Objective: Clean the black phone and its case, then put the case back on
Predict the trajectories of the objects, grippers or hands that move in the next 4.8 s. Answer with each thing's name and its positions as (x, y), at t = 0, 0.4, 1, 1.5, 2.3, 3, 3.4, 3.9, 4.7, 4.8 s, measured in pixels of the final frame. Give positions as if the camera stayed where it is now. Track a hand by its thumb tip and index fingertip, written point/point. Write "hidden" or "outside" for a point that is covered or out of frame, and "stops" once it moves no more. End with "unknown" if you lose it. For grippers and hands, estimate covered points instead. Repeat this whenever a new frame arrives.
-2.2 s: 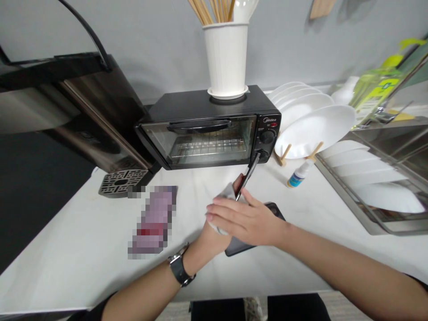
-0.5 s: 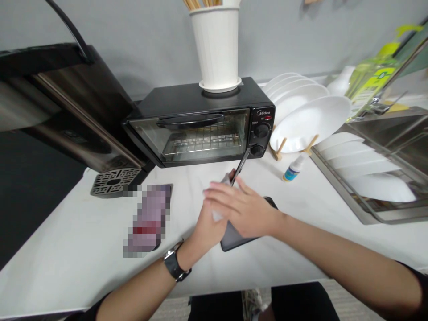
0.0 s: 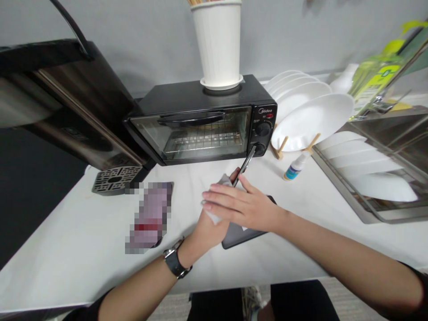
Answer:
black phone: (239, 175) (230, 194) (238, 203) (236, 201) (234, 199) (238, 202) (240, 199) (235, 199) (245, 203) (242, 200)
white cleaning wipe: (219, 198) (251, 172) (249, 215) (233, 208) (247, 217) (249, 198) (255, 186) (247, 209) (258, 188) (253, 183)
left hand: (235, 199)/(238, 186) (234, 205)/(237, 180) (241, 219)/(251, 215) unknown
right hand: (230, 198)/(209, 196) (240, 177)/(242, 159) (243, 231)/(224, 221) (234, 215)/(214, 201) (251, 220)/(233, 204) (240, 217)/(239, 185) (243, 219)/(243, 183) (239, 221)/(239, 187) (245, 221)/(244, 189) (246, 221)/(246, 187)

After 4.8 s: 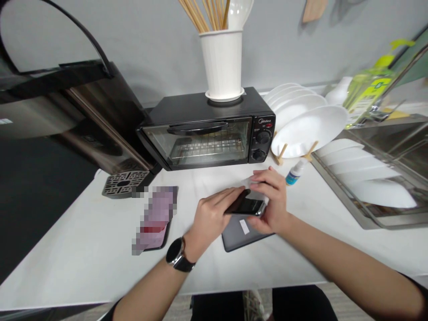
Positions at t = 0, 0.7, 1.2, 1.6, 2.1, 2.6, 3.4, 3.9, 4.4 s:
black phone: (245, 203) (252, 205) (253, 203) (241, 199) (249, 198) (244, 184) (250, 187) (243, 196) hidden
white cleaning wipe: (255, 187) (259, 198) (259, 194) (244, 220) (256, 195) (257, 181) hidden hidden (223, 202)
left hand: (229, 202)/(245, 190) (236, 203)/(247, 191) (238, 203)/(246, 191) (233, 201)/(245, 190) (236, 201)/(244, 192) (239, 197)/(241, 194) (245, 201)/(249, 193) (244, 201)/(251, 192) unknown
right hand: (248, 222)/(249, 190) (261, 227)/(250, 193) (260, 224)/(244, 195) (255, 224)/(241, 197) (261, 194)/(257, 194) (265, 166)/(260, 175) (237, 211)/(223, 189) (245, 195)/(231, 171) (234, 214)/(219, 191)

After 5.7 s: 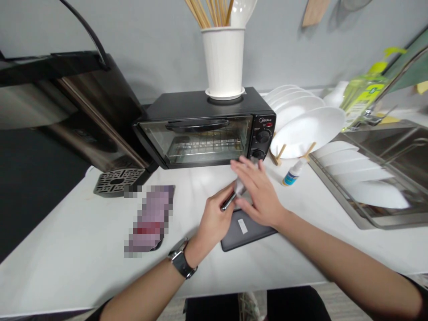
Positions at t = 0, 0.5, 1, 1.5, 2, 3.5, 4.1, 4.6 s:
black phone: (231, 198) (247, 176) (235, 195) (241, 186) (252, 177) (250, 176) (251, 176) (249, 180)
white cleaning wipe: (239, 187) (224, 205) (244, 177) (233, 197) (230, 204) (228, 203) (230, 200) (223, 213)
left hand: (237, 198)/(240, 191) (240, 202)/(240, 196) (239, 198)/(242, 195) (239, 199)/(243, 196) (237, 204)/(243, 204) (236, 204)/(240, 208) (236, 204)/(243, 205) (236, 204)/(244, 204)
right hand: (233, 207)/(226, 172) (230, 221)/(219, 181) (241, 193)/(237, 162) (242, 197)/(233, 171) (243, 193)/(227, 178) (237, 204)/(224, 175) (238, 195)/(224, 174) (236, 201)/(219, 183)

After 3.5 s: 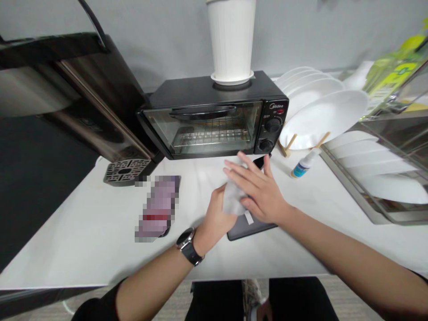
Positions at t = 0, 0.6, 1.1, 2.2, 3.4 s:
black phone: (257, 168) (258, 167) (256, 172) (259, 167) (235, 189)
white cleaning wipe: (234, 193) (236, 191) (229, 204) (236, 192) (255, 188)
left hand: (241, 196)/(245, 199) (241, 195)/(248, 196) (241, 195)/(249, 196) (241, 196)/(250, 191) (239, 190)/(238, 193)
right hand: (243, 195)/(230, 166) (244, 186)/(230, 165) (242, 192)/(225, 174) (246, 189)/(231, 168) (256, 178)/(255, 191)

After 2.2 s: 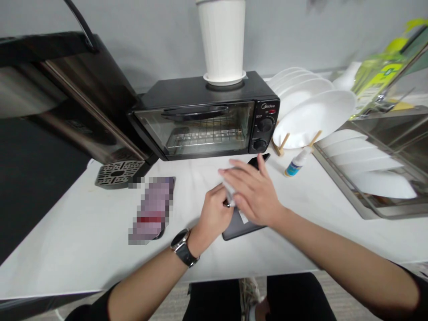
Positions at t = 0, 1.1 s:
black phone: (253, 166) (229, 188)
white cleaning wipe: (229, 191) (249, 187)
left hand: (236, 195)/(245, 190) (232, 189)/(232, 192)
right hand: (240, 188)/(225, 167) (250, 176)/(249, 189)

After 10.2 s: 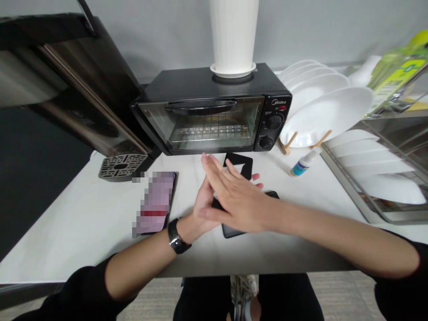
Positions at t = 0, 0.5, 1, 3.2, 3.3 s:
black phone: hidden hidden (235, 172) (234, 173) (230, 191)
white cleaning wipe: (235, 170) (232, 172) (228, 174) (238, 166) (227, 189)

